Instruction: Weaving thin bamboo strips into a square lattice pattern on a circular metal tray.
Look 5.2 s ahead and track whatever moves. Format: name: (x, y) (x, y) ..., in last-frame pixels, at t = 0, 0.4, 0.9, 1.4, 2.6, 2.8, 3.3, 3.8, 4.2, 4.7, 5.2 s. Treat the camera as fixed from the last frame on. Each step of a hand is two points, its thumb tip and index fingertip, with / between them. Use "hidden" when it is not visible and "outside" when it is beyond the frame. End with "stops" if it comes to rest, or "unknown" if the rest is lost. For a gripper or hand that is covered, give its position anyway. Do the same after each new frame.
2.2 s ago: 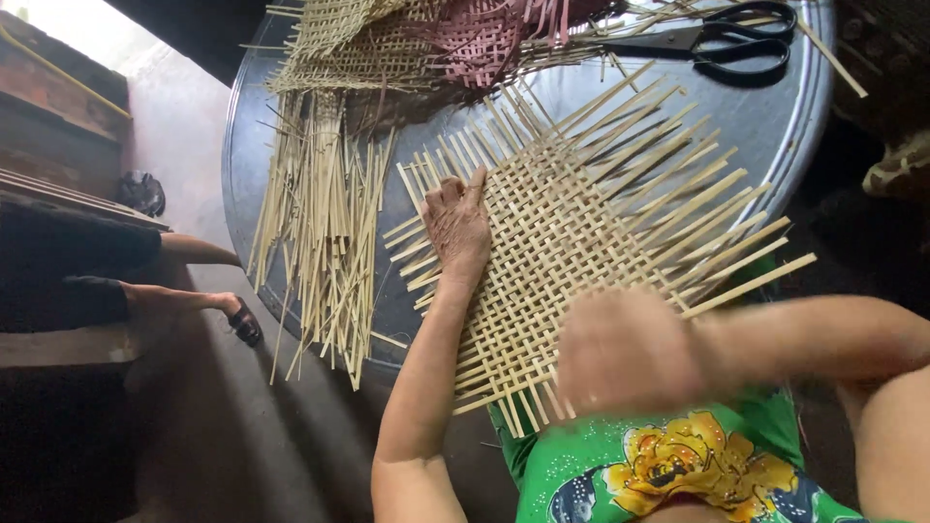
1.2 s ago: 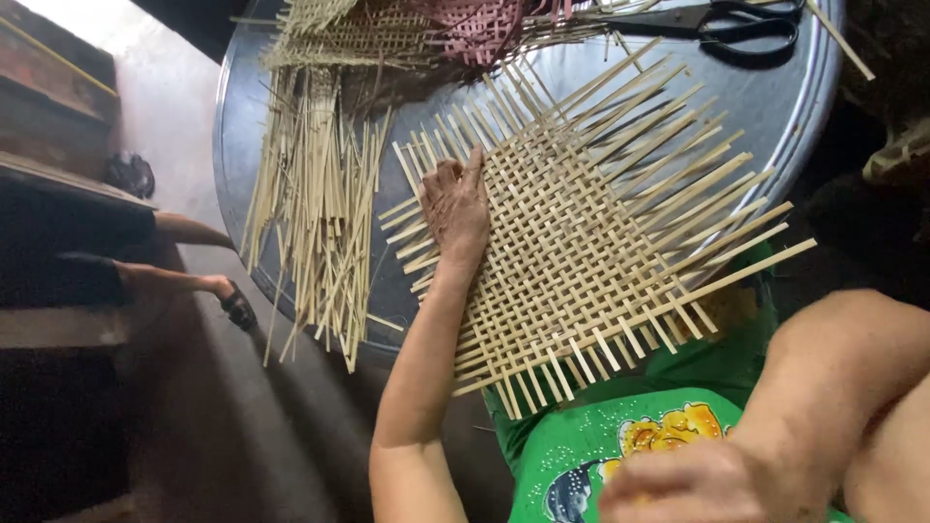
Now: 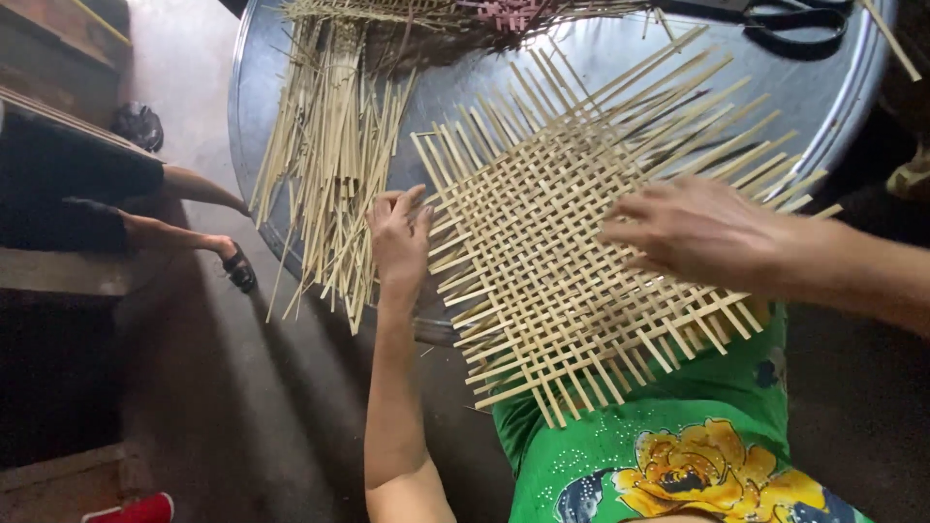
single thin bamboo strip: hidden hidden hidden hidden hidden hidden (288, 187) (331, 219) (531, 103) (598, 93) (586, 25)
left hand: (429, 211)/(423, 192) (450, 221)/(438, 192) (370, 203)/(363, 199) (351, 183)/(347, 187) (335, 192)/(324, 193) (331, 197)/(321, 196) (306, 224)/(304, 224) (330, 286)/(334, 275) (434, 200)/(436, 196) (423, 167)/(416, 173) (424, 179)/(434, 138)
right hand: (621, 262)/(599, 236) (467, 175)/(468, 168) (481, 174)/(476, 169) (480, 173)/(471, 169) (478, 176)/(471, 171) (478, 178)/(470, 172) (478, 177)/(470, 171) (471, 155)/(469, 159) (450, 164)/(468, 156) (544, 112)/(542, 109) outside/(566, 18)

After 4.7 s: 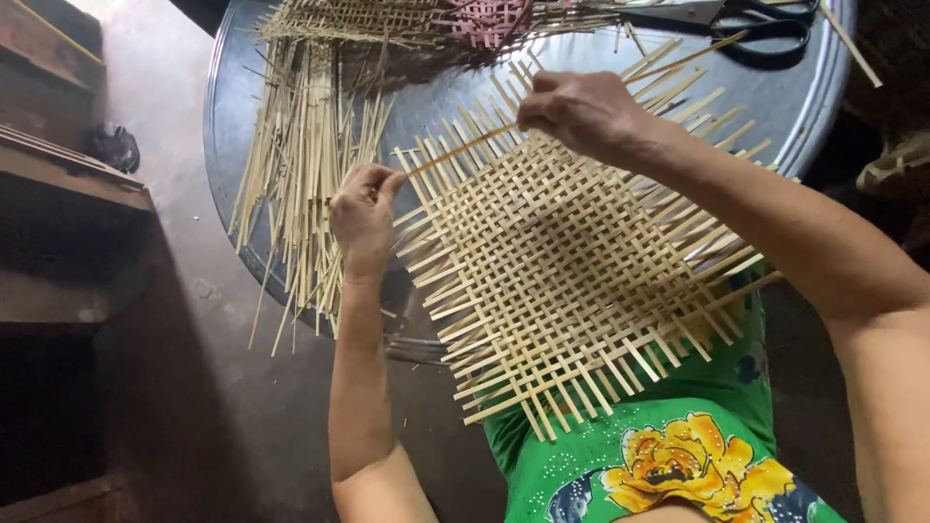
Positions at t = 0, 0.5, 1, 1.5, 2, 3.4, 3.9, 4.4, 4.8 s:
single thin bamboo strip: (574, 105) (552, 37) (495, 168) (503, 180) (507, 180) (506, 178) (510, 168) (542, 127) (533, 126)
left hand: (403, 177)/(397, 183) (406, 189)/(416, 149) (416, 160)/(409, 156) (416, 150)/(412, 153) (411, 152)/(413, 155) (412, 142)/(409, 138) (411, 158)/(403, 158) (433, 203)/(416, 164) (430, 199)/(429, 171)
right hand: (522, 123)/(521, 120) outside/(533, 31) (483, 154)/(463, 152) (498, 164)/(484, 156) (499, 165)/(484, 162) (496, 165)/(476, 144) (489, 165)/(465, 156) (501, 158)/(483, 155) (486, 167)/(469, 154)

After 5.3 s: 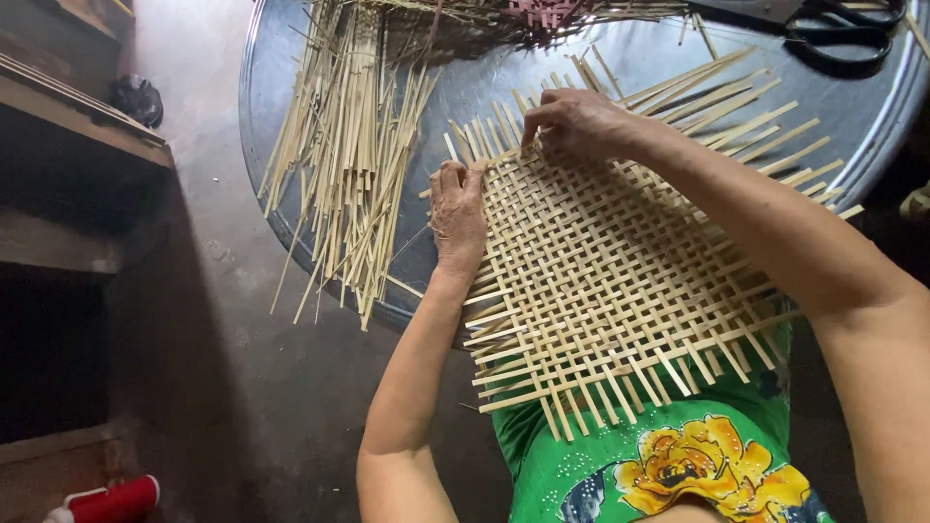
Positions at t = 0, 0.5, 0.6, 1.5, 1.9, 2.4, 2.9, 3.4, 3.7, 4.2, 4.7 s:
left hand: (474, 185)/(481, 161) (491, 182)/(509, 145) (504, 173)/(510, 154) (477, 142)/(481, 139) (478, 140)/(477, 153) (474, 142)/(470, 153) (463, 170)/(472, 163) (472, 166)/(473, 167) (470, 170)/(471, 164) (447, 144)/(458, 128) (526, 164)/(519, 153)
right hand: (542, 140)/(528, 144) (542, 156)/(524, 150) (525, 146)/(511, 144) (482, 144)/(480, 118) (473, 127)/(488, 114) (478, 144)/(476, 139) (493, 168)/(496, 152) (495, 172)/(496, 158) (494, 175)/(497, 162) (507, 147)/(506, 149) (545, 171)/(543, 173)

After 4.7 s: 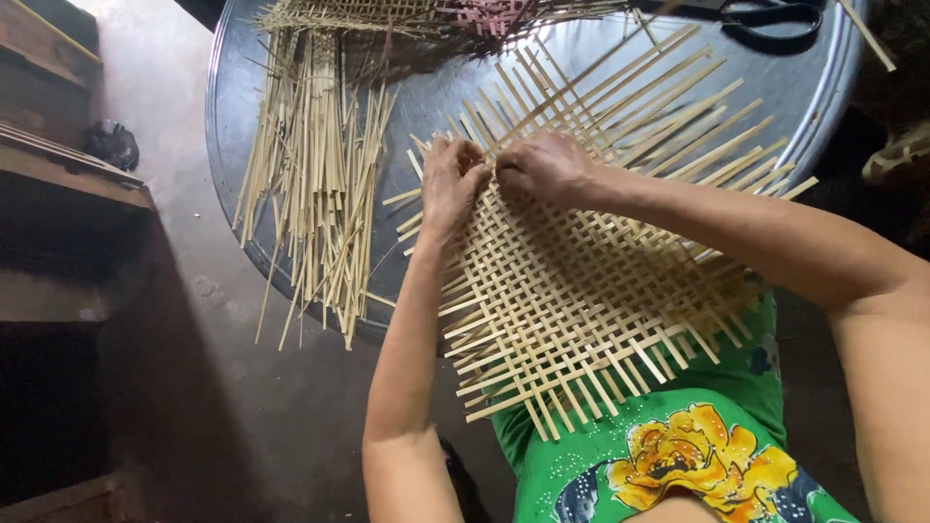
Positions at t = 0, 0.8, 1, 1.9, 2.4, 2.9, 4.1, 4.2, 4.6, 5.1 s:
single thin bamboo strip: (539, 113) (550, 118) (547, 120) (542, 125) (541, 130) (544, 128) (542, 132) (542, 133) (536, 131) (546, 127)
left hand: (489, 171)/(481, 161) (458, 137)/(463, 147) (448, 139)/(450, 142) (454, 193)/(449, 174) (443, 195)/(450, 177) (446, 199)/(445, 174) (456, 164)/(457, 165) (456, 163)/(455, 164) (441, 153)/(439, 143) (506, 168)/(500, 146)
right hand: (509, 176)/(508, 178) (467, 148)/(473, 145) (460, 150)/(464, 141) (476, 156)/(469, 159) (480, 172)/(471, 166) (475, 167)/(468, 164) (458, 157)/(462, 145) (457, 157)/(462, 146) (471, 128)/(478, 123) (524, 176)/(523, 174)

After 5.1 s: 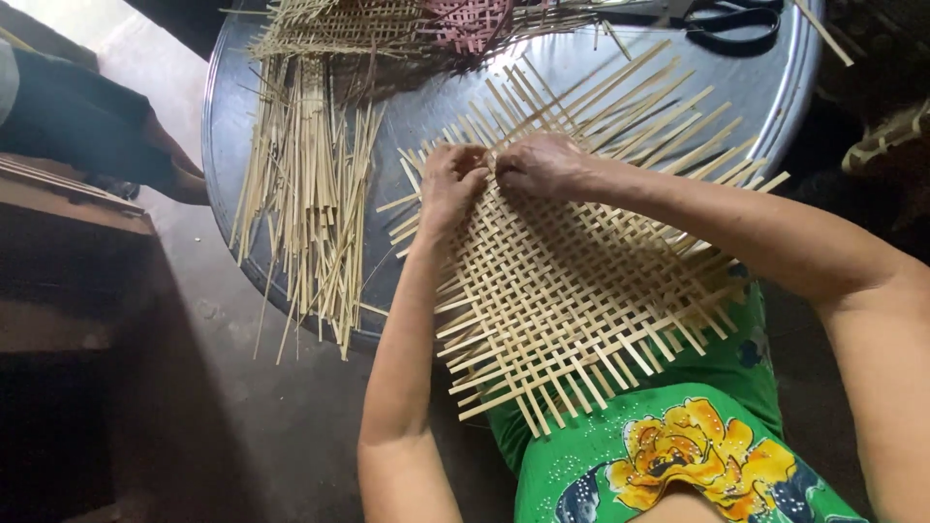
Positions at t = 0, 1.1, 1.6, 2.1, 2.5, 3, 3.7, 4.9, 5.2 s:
left hand: (489, 174)/(482, 154) (469, 159)/(462, 161) (458, 163)/(456, 158) (469, 197)/(474, 181) (471, 206)/(481, 185) (443, 218)/(453, 198) (444, 218)/(456, 195) (434, 213)/(423, 189) (421, 211)/(427, 185)
right hand: (507, 181)/(507, 179) (470, 151)/(469, 139) (477, 154)/(486, 149) (466, 156)/(480, 146) (466, 149)/(481, 144) (459, 165)/(465, 161) (451, 165)/(467, 161) (459, 171)/(458, 166) (455, 176)/(448, 172)

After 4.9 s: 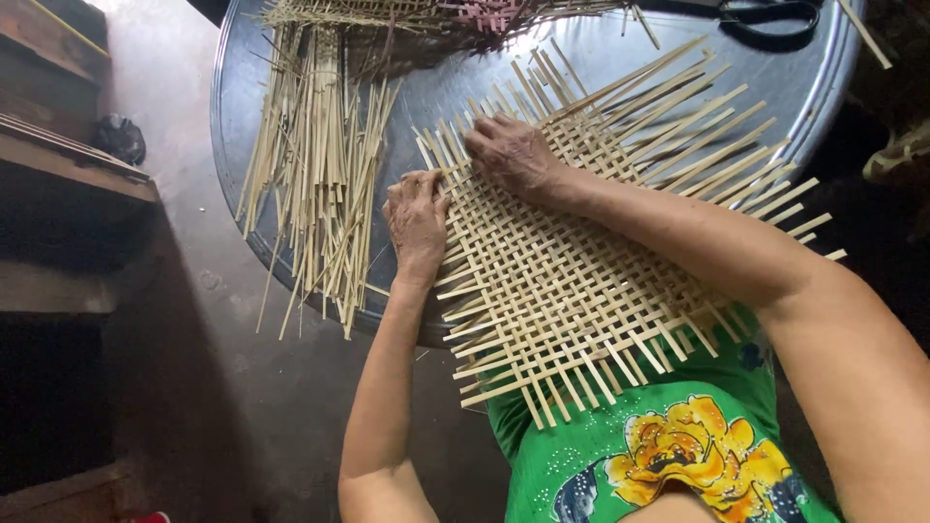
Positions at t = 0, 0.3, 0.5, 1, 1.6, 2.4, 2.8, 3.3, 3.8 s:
left hand: (449, 198)/(440, 172) (437, 195)/(444, 168) (433, 193)/(444, 168) (467, 236)/(456, 197) (378, 221)/(387, 204) (447, 230)/(458, 223) (449, 231)/(453, 229) (448, 230)/(456, 213) (449, 231)/(460, 205)
right hand: (477, 157)/(477, 151) (474, 161)/(467, 156) (473, 166)/(470, 159) (523, 350)/(478, 312) (529, 385)/(486, 343) (445, 183)/(435, 182) (448, 184)/(428, 180) (455, 174)/(443, 173) (463, 171)/(444, 165)

